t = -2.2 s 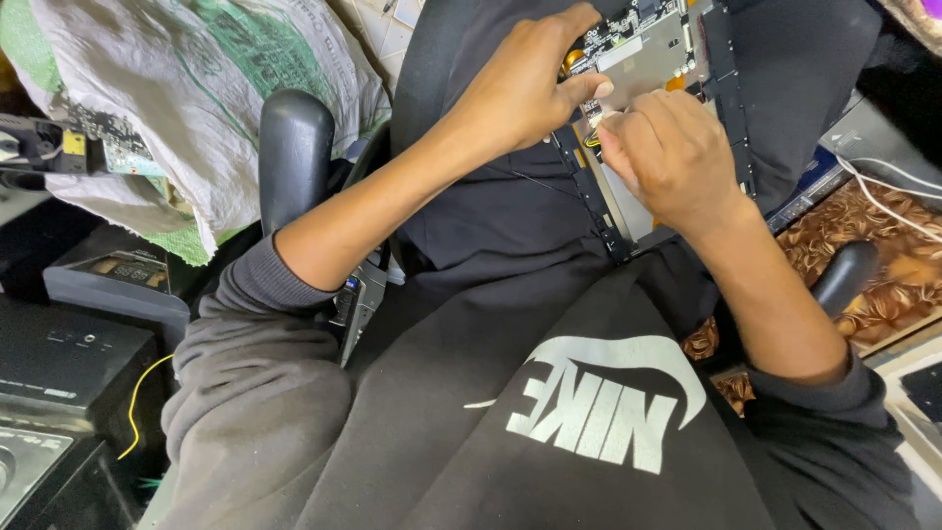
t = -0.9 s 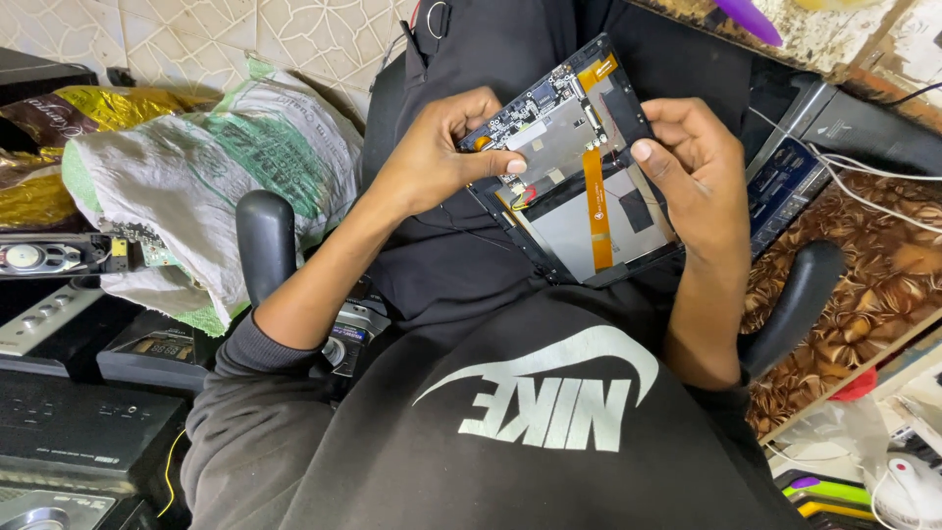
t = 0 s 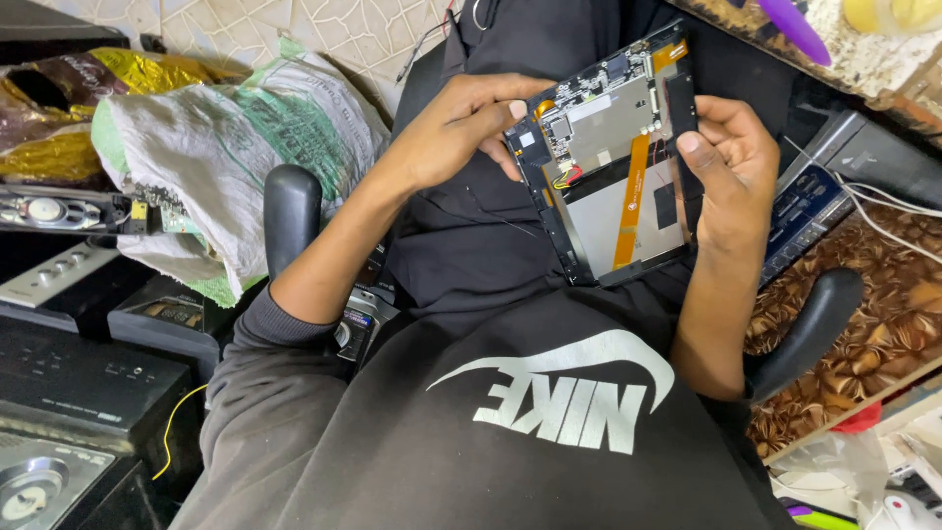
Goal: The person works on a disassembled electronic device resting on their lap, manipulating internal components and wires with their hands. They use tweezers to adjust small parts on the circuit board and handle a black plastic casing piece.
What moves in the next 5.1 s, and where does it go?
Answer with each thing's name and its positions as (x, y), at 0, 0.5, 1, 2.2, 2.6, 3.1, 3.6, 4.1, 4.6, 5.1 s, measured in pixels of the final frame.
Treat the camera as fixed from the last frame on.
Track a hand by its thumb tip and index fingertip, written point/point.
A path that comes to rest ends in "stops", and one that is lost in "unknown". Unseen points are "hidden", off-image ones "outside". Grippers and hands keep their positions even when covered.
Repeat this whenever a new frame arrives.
opened black tablet with exposed circuit board: (609, 165) (610, 164) (614, 161) (620, 173) (619, 169) (619, 168) (604, 191) (578, 207) (576, 202) (574, 198)
left hand: (526, 107)/(570, 92) (526, 102)/(568, 92) (517, 76)/(564, 85) (500, 156)/(574, 112) (507, 155)/(573, 116) (509, 159)/(567, 129) (538, 169)/(573, 133) (536, 172)/(545, 157) (533, 161)/(543, 145) (487, 150)/(542, 147)
right hand: (683, 138)/(693, 104) (681, 131)/(693, 99) (685, 131)/(699, 99) (697, 120)/(697, 96) (698, 120)/(702, 94) (698, 120)/(703, 94) (667, 130)/(658, 110) (621, 144)/(608, 125) (618, 138)/(605, 123) (620, 135)/(607, 120)

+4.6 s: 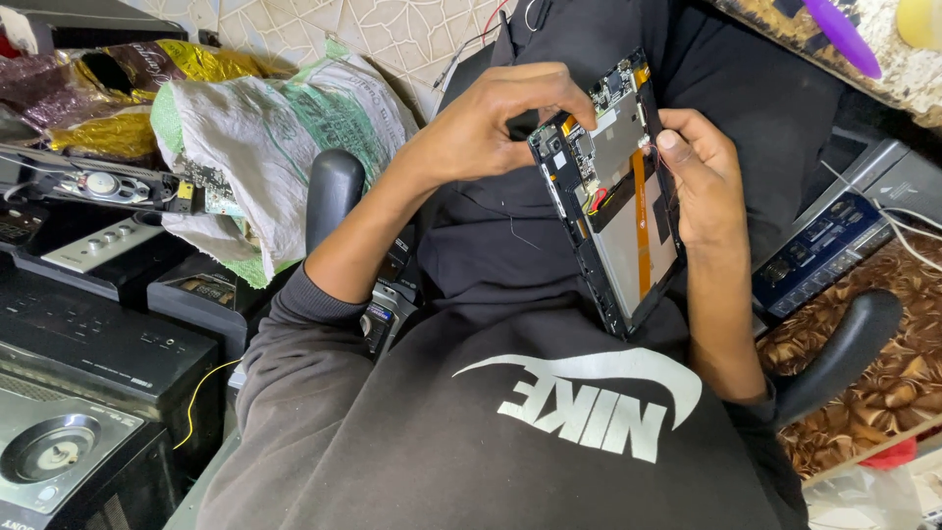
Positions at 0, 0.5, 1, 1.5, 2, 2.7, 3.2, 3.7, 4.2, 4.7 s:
opened black tablet with exposed circuit board: (614, 194) (612, 190) (618, 206) (692, 196) (681, 213) (679, 231) (681, 215) stops
left hand: (578, 146)/(589, 130) (533, 134)/(589, 131) (592, 159)/(590, 158) (652, 143)/(650, 111) (642, 172)/(638, 140) (639, 188)/(628, 159) (647, 177)/(637, 154) stops
right hand: (659, 136)/(646, 122) (661, 133)/(647, 119) (640, 143)/(623, 131) (804, 153)/(775, 127) (730, 208)/(703, 205) (700, 205)/(688, 204) (703, 183)/(700, 185) (701, 175)/(699, 179) stops

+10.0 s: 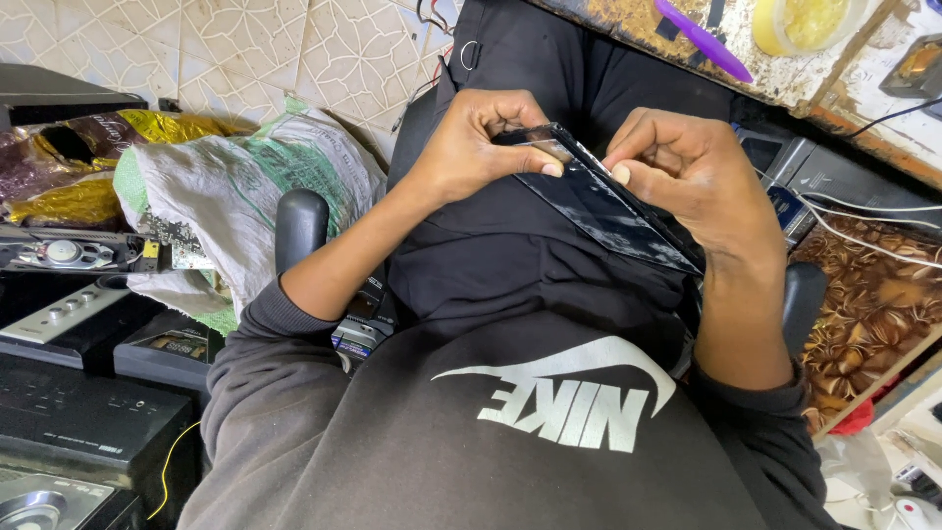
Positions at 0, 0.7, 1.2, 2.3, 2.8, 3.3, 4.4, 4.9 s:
opened black tablet with exposed circuit board: (602, 202) (601, 207) (601, 205) (553, 221) (602, 183) (596, 194) (588, 169) (593, 175)
left hand: (565, 171)/(553, 152) (563, 176)/(552, 158) (563, 173)/(552, 155) (509, 197)/(526, 192) (514, 216)/(528, 212) (478, 136)/(472, 97) (529, 163)/(511, 177) (527, 173)/(517, 179)
right hand: (608, 166)/(607, 172) (608, 174)/(606, 180) (607, 174)/(605, 176) (586, 263)/(560, 224) (577, 239)/(562, 227) (564, 257)/(566, 252) unknown

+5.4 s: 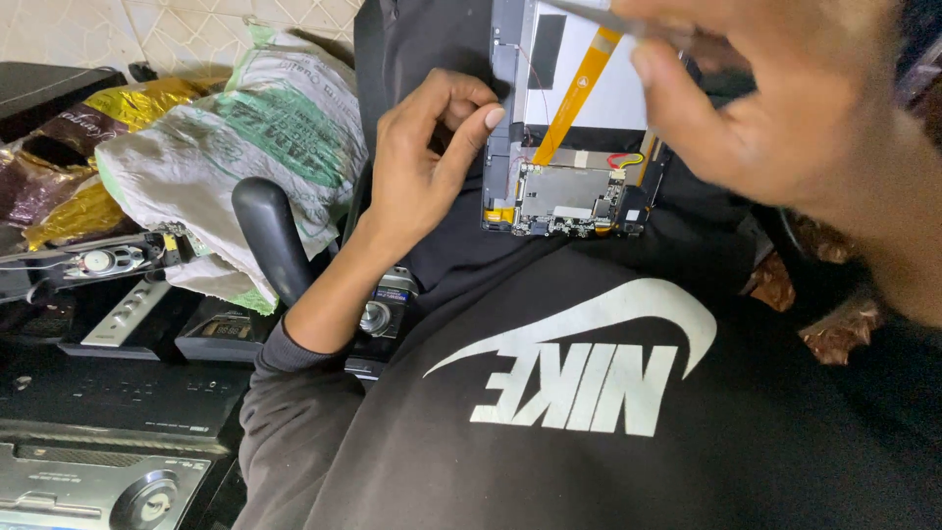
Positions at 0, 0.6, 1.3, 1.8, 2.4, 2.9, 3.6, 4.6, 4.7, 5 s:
opened black tablet with exposed circuit board: (581, 100) (593, 110) (623, 52) (632, 36) stops
metal tweezers: (633, 25) (725, 234) (745, 230) (751, 195) (727, 201) (712, 203) (708, 198) (742, 193) stops
left hand: (495, 111)/(487, 116) (578, 230)/(589, 200) (635, 174)/(643, 135) (648, 161)/(656, 120) stops
right hand: (658, 47)/(630, 14) (731, 269)/(719, 220) (733, 224)/(740, 204) (732, 181)/(739, 170) (710, 183)/(716, 172) (701, 185)/(698, 178) (697, 186)/(695, 175) (732, 185)/(736, 172) stops

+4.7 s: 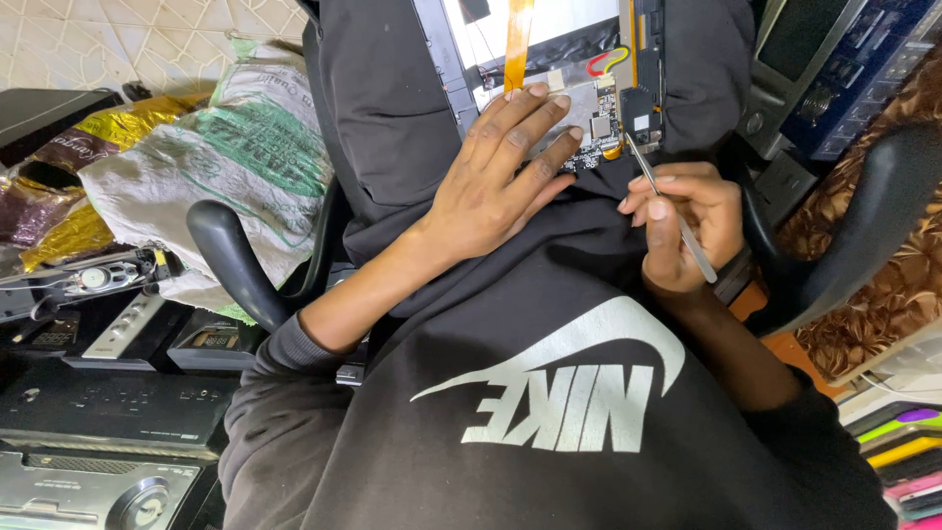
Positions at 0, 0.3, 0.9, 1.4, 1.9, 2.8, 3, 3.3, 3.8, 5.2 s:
opened black tablet with exposed circuit board: (542, 49) (542, 46) (542, 45) (541, 43) (540, 42) (547, 32) stops
metal tweezers: (670, 206) (664, 208) (672, 201) (679, 192) (676, 194) (679, 191) (681, 186) (681, 186) (679, 196) (699, 147)
left hand: (574, 175)/(576, 134) (574, 174)/(575, 136) (574, 175)/(575, 135) (573, 174)/(574, 139) (575, 172)/(573, 138) (583, 165)/(590, 128) (584, 163)/(592, 127) (587, 164)/(591, 125) (587, 159)/(593, 123) (604, 162)/(606, 103)
right hand: (664, 199)/(667, 184) (657, 200)/(663, 185) (664, 190)/(668, 182) (674, 179)/(673, 175) (670, 182)/(674, 178) (681, 184)/(678, 177) (683, 181)/(680, 175) (685, 180)/(681, 174) (681, 192)/(675, 186) (677, 162)/(672, 118)

